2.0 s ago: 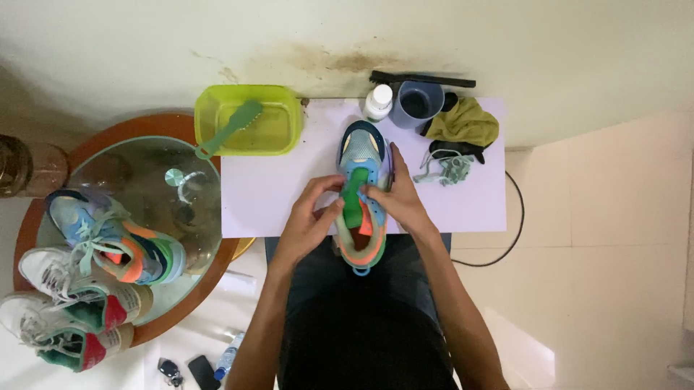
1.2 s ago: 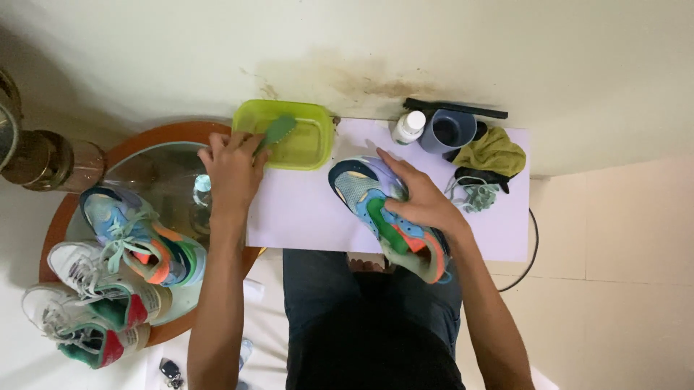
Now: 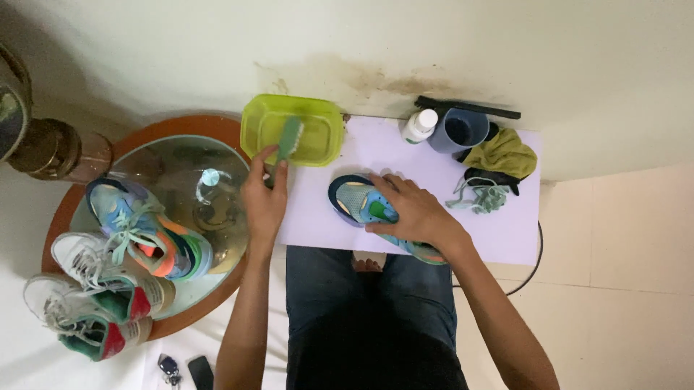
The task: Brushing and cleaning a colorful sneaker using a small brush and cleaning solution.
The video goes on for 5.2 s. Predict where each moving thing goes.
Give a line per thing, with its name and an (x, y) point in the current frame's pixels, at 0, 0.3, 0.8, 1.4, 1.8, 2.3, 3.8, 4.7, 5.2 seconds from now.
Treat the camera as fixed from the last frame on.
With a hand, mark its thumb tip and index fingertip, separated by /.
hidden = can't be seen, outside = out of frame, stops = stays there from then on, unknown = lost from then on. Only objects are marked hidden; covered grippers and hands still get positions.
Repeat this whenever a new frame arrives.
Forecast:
unlaced colorful sneaker: (384, 217) (385, 218) (387, 221) (398, 222) (396, 224) (392, 226) stops
green scrub brush: (283, 149) (282, 152) (288, 158) (344, 209) (341, 208) (349, 212) (336, 224) (347, 225) (321, 216)
left hand: (279, 163)/(274, 149) (282, 168)/(271, 146) (285, 170)/(278, 152) (337, 221)/(337, 204) (337, 219)/(334, 205) (345, 222)/(345, 211) (332, 244)/(329, 227) (345, 240)/(345, 227) (315, 229)/(316, 213)
right hand: (365, 230)/(369, 174) (366, 223)/(371, 172) (372, 205)/(370, 178) (371, 218)/(374, 175) (372, 222)/(371, 175) (372, 205)/(378, 185) (380, 193)/(391, 199) (376, 194)/(380, 186) (384, 208)/(376, 178)

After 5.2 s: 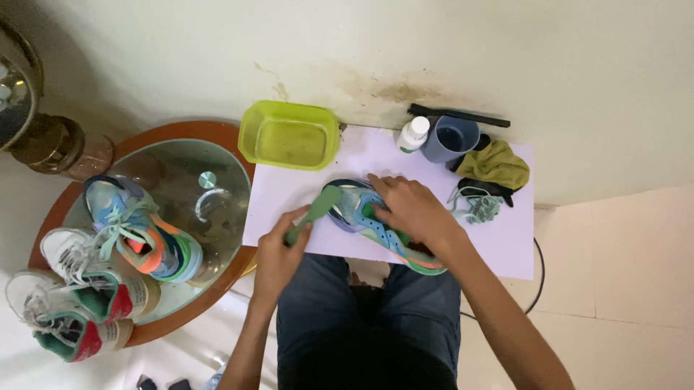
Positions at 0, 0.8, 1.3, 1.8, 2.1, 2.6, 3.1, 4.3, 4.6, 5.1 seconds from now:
unlaced colorful sneaker: (383, 225) (372, 231) (377, 227) (375, 224) (379, 225) (406, 226) (424, 217) (424, 217) (424, 217) (404, 216)
green scrub brush: (313, 213) (330, 215) (333, 228) (349, 229) (351, 216) (356, 184) (341, 179) (354, 187) (346, 182) (348, 184)
left hand: (306, 227)/(308, 212) (325, 226)/(325, 217) (332, 237)/(330, 229) (348, 245)/(345, 236) (350, 231)/(345, 222) (356, 198)/(353, 187) (340, 193)/(336, 185) (348, 199)/(345, 190) (341, 193)/(339, 187) (344, 195)/(343, 185)
right hand: (376, 208)/(369, 180) (383, 209)/(378, 198) (388, 197)/(385, 203) (388, 195)/(386, 203) (388, 193)/(388, 203) (398, 191)/(396, 182) (376, 131)/(378, 139) (383, 151)/(395, 145) (391, 179)/(398, 182) (385, 187)/(384, 165)

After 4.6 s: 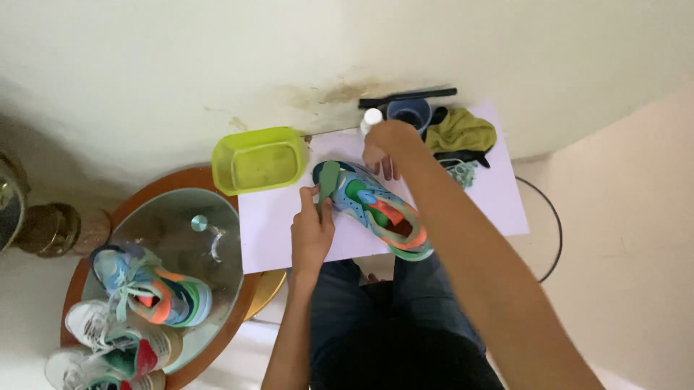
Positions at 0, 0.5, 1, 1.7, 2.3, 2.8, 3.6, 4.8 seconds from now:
unlaced colorful sneaker: (374, 209) (355, 206) (341, 207) (343, 208) (348, 200) stops
green scrub brush: (325, 188) (327, 190) (321, 186) (322, 188) (332, 199) (330, 195) (323, 198) (259, 153)
left hand: (323, 201)/(321, 195) (326, 201)/(324, 192) (322, 200)/(319, 191) (324, 201)/(320, 190) (331, 210)/(329, 202) (328, 213)/(324, 200) (324, 208)/(319, 201) (252, 160)/(254, 152)
right hand: (370, 175)/(380, 175) (364, 183)/(360, 164) (366, 182)/(359, 164) (369, 182)/(364, 172) stops

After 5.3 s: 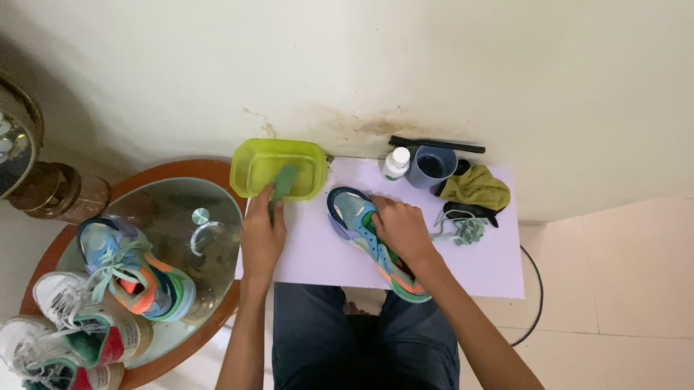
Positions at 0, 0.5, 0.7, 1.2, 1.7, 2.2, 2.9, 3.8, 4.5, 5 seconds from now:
green scrub brush: (280, 190) (338, 204) (347, 231) (347, 238) (347, 238) (349, 231) (345, 243) (344, 223) (347, 237) (348, 230)
left hand: (278, 203)/(272, 181) (335, 223)/(331, 199) (345, 249)/(338, 220) (346, 255)/(342, 228) (347, 253)/(342, 226) (347, 246)/(343, 225) (345, 257)/(341, 235) (344, 236)/(340, 218) (350, 248)/(348, 234) (348, 242)/(344, 224)

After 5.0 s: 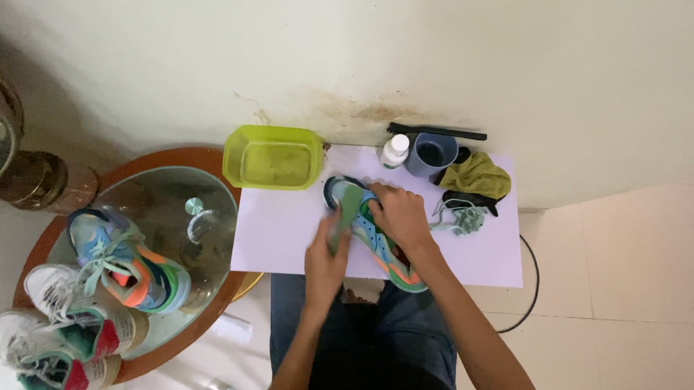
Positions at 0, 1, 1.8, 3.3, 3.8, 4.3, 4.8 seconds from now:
green scrub brush: (345, 217) (337, 193) (338, 221) (326, 211) (329, 193) (341, 207) (340, 217)
left hand: (345, 229)/(341, 211) (338, 209)/(334, 192) (338, 232)/(338, 215) (332, 217)/(330, 201) (330, 207)/(329, 191) (342, 221)/(327, 190) (338, 236)/(328, 206)

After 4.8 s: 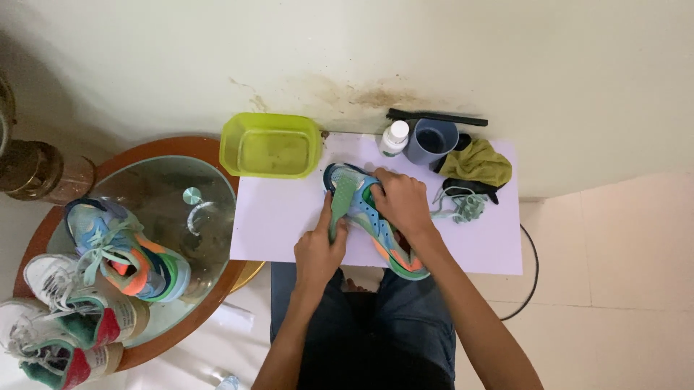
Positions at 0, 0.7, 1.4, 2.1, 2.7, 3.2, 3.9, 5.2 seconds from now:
unlaced colorful sneaker: (376, 220) (377, 221) (374, 222) (375, 220) (375, 219) (374, 221) (379, 220) (360, 225)
green scrub brush: (339, 206) (307, 197) (342, 197) (305, 201) (335, 195) (349, 192) (333, 193) (331, 193)
olive green cloth: (477, 164) (477, 164) (477, 164) (477, 164) (477, 164) (477, 164) (477, 164) (429, 156)
left hand: (337, 225)/(327, 195) (301, 199)/(333, 190) (344, 212)/(327, 183) (297, 208)/(336, 194) (336, 208)/(348, 228) (342, 199)/(346, 223) (328, 204)/(335, 227) (336, 228)/(326, 200)
right hand: (376, 184)/(377, 183) (377, 184)/(377, 182) (373, 185)/(374, 184) (376, 186)/(376, 181) (375, 184)/(376, 182) (371, 186)/(374, 182) (379, 191)/(375, 176) (447, 153)/(448, 124)

